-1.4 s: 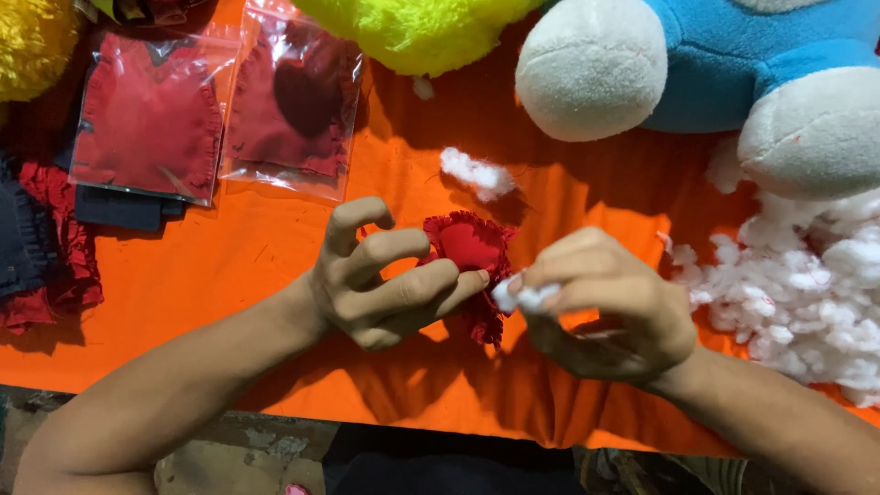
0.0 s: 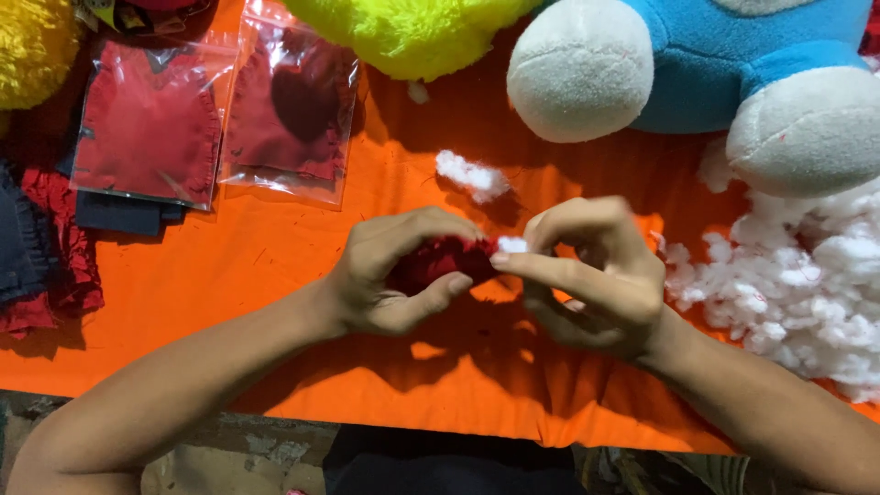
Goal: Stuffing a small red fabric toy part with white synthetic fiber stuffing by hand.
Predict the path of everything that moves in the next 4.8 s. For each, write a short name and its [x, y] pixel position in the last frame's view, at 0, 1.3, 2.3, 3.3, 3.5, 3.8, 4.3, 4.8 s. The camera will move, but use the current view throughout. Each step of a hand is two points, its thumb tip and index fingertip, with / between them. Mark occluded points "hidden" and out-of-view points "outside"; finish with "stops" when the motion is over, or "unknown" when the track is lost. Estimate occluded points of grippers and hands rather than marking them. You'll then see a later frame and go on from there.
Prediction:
small red fabric toy part: [447, 261] [453, 279] [461, 288] [480, 292] [483, 298] [478, 292] [480, 305] [483, 307]
small white stuffing tuft: [512, 246] [481, 295] [493, 289] hidden hidden hidden hidden hidden
left hand: [465, 278]/[473, 240] [454, 268]/[464, 258] [461, 262]/[471, 261] [479, 281]/[488, 282] [479, 281]/[490, 284] [467, 281]/[481, 281] [473, 295]/[481, 290] [471, 291]/[483, 294]
right hand: [519, 265]/[501, 253] [485, 306]/[491, 283] [486, 305]/[491, 281] [478, 279]/[492, 301] [465, 300]/[488, 304] [486, 283]/[504, 303] [472, 315]/[491, 315] [468, 318]/[500, 315]

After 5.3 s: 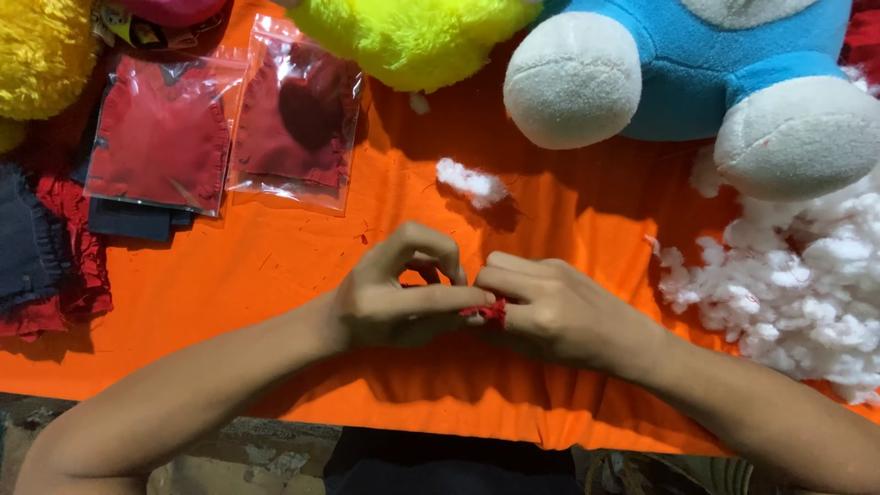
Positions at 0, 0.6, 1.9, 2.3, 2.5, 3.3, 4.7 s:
small red fabric toy part: [484, 312] [481, 305] [457, 266] [454, 267] [453, 267] [469, 274] [472, 256]
elongated white stuffing tuft: [470, 183] [470, 183] [523, 239] [509, 273] [498, 265] [463, 215] hidden
left hand: [474, 295]/[484, 300] [466, 290]/[483, 295] [438, 231]/[441, 248] [442, 240]/[449, 254] [441, 244]/[450, 255] [450, 257]/[457, 258] [476, 272]/[479, 273]
right hand: [474, 312]/[504, 321] [481, 300]/[502, 318] [515, 248]/[522, 238] [521, 275]/[496, 258] [516, 258]/[492, 239] [543, 263]/[514, 288] [533, 259]/[505, 235]

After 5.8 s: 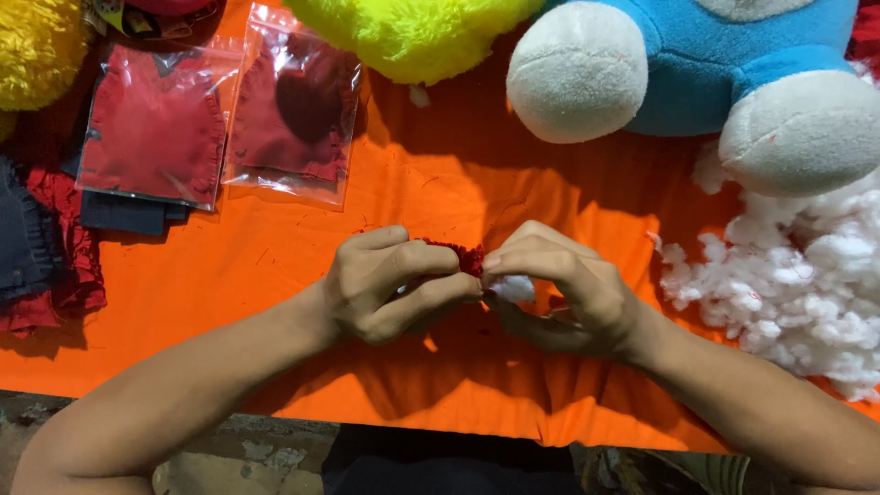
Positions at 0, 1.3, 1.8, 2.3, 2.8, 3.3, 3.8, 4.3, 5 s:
small red fabric toy part: [461, 261] [464, 264] [448, 252] [472, 269] [447, 246] [447, 269] [498, 284] [467, 306] [459, 294]
elongated white stuffing tuft: [512, 287] [521, 307] [501, 305] [510, 326] [482, 279] [481, 327] [489, 293] [489, 298] [505, 285]
left hand: [479, 291]/[477, 281] [477, 298]/[486, 316] [455, 306]/[481, 294] [470, 334]/[497, 319] [453, 302]/[474, 283] [445, 310]/[464, 309] [463, 331]/[495, 270] [461, 294]/[490, 272] [445, 316]/[479, 262]
right hand: [484, 289]/[481, 268] [498, 279]/[530, 303] [503, 289]/[489, 266] [488, 303]/[506, 290] [484, 297]/[497, 252] [488, 328]/[486, 289] [498, 325]/[511, 296] [498, 304]/[502, 274] [496, 326]/[499, 291]

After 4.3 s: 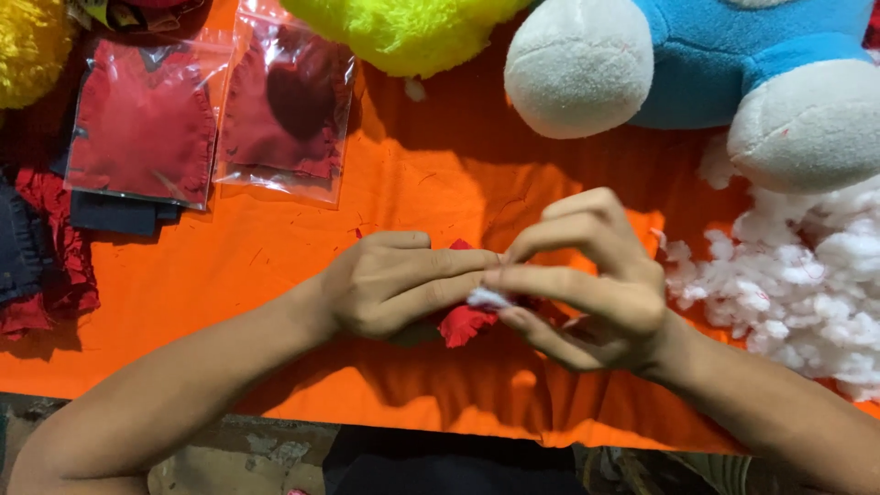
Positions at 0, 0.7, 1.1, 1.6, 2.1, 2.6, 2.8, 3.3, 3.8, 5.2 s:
small red fabric toy part: [465, 305] [456, 294] [458, 294] [477, 313] [466, 298] [471, 314] [477, 319] [476, 321] [469, 317] [455, 290]
elongated white stuffing tuft: [487, 298] [503, 285] hidden hidden hidden hidden hidden hidden hidden hidden
left hand: [459, 294]/[488, 271] [442, 316]/[477, 260] [446, 316]/[475, 265] [460, 296]/[497, 279] [458, 301]/[477, 276] [465, 292]/[472, 289] [465, 283]/[467, 296] [455, 282]/[474, 296] [453, 296]/[473, 291] [417, 292]/[457, 264]
right hand: [497, 304]/[501, 273] [494, 327]/[498, 291] [484, 313]/[491, 283] [482, 301]/[518, 307] [486, 305]/[522, 311] [497, 299]/[535, 326] [505, 293]/[529, 322] [497, 289]/[512, 319] [468, 330]/[516, 329] [536, 265]/[547, 255]

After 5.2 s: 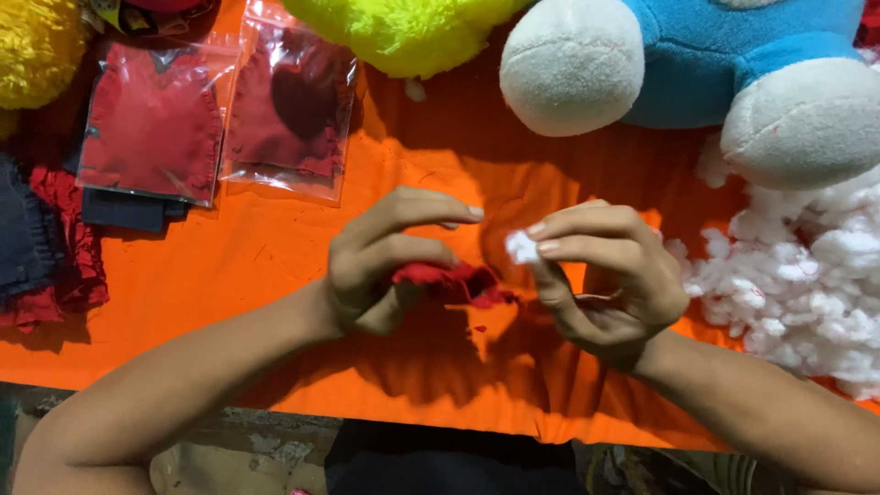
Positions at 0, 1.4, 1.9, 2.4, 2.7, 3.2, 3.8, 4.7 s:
small red fabric toy part: [454, 283] [457, 301] [450, 301] [459, 306] [463, 308] [469, 308] [468, 296] [460, 287]
left hand: [416, 285]/[456, 259] [452, 299]/[490, 286] [446, 296]/[484, 276] [442, 295]/[494, 284] [449, 305]/[497, 290] [461, 309]/[500, 290] [465, 293]/[496, 277] [451, 264]/[484, 243]
right hand: [533, 260]/[544, 250] [458, 328]/[459, 300] [470, 304]/[488, 309] [485, 283]/[508, 311] [471, 296]/[503, 313] [481, 294]/[504, 313] [480, 290]/[503, 307] [468, 301]/[475, 301]

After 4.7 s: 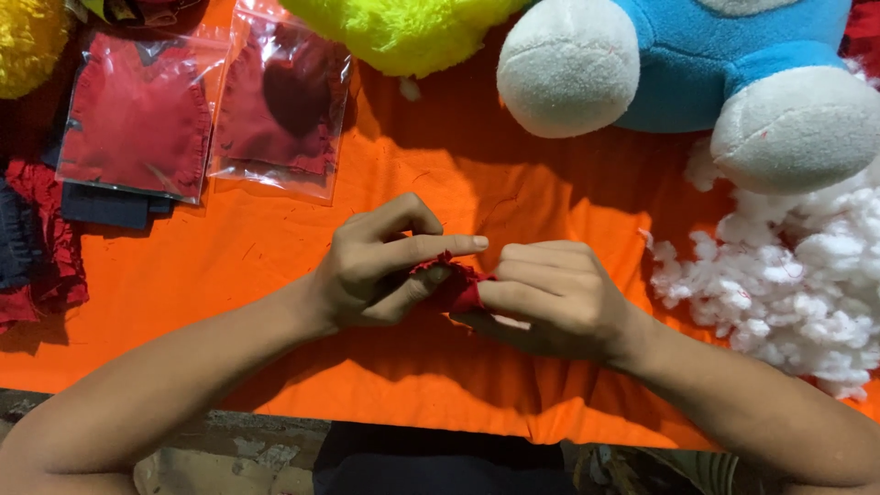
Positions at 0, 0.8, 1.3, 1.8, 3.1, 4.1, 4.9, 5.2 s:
small red fabric toy part: [457, 286] [466, 297] [466, 295] [455, 280] [465, 281] [456, 266] [446, 272] [445, 272]
white stuffing clump: hidden hidden hidden hidden [484, 218] [438, 213] stops
small white stuffing tuft: hidden hidden hidden hidden hidden [498, 244] [494, 268] [491, 283]
left hand: [447, 263]/[481, 242] [455, 288]/[481, 272] [462, 280]/[474, 279] [426, 243]/[428, 244] [464, 245]/[473, 239] [436, 238]/[443, 230] [431, 247]/[440, 239] [433, 244]/[444, 235]
right hand: [463, 300]/[471, 300] [467, 301]/[504, 314] [463, 310]/[507, 323] [673, 307]/[674, 235] [487, 243]/[507, 230] [519, 254]/[510, 239] [501, 269]/[497, 264] [492, 275]/[493, 253]

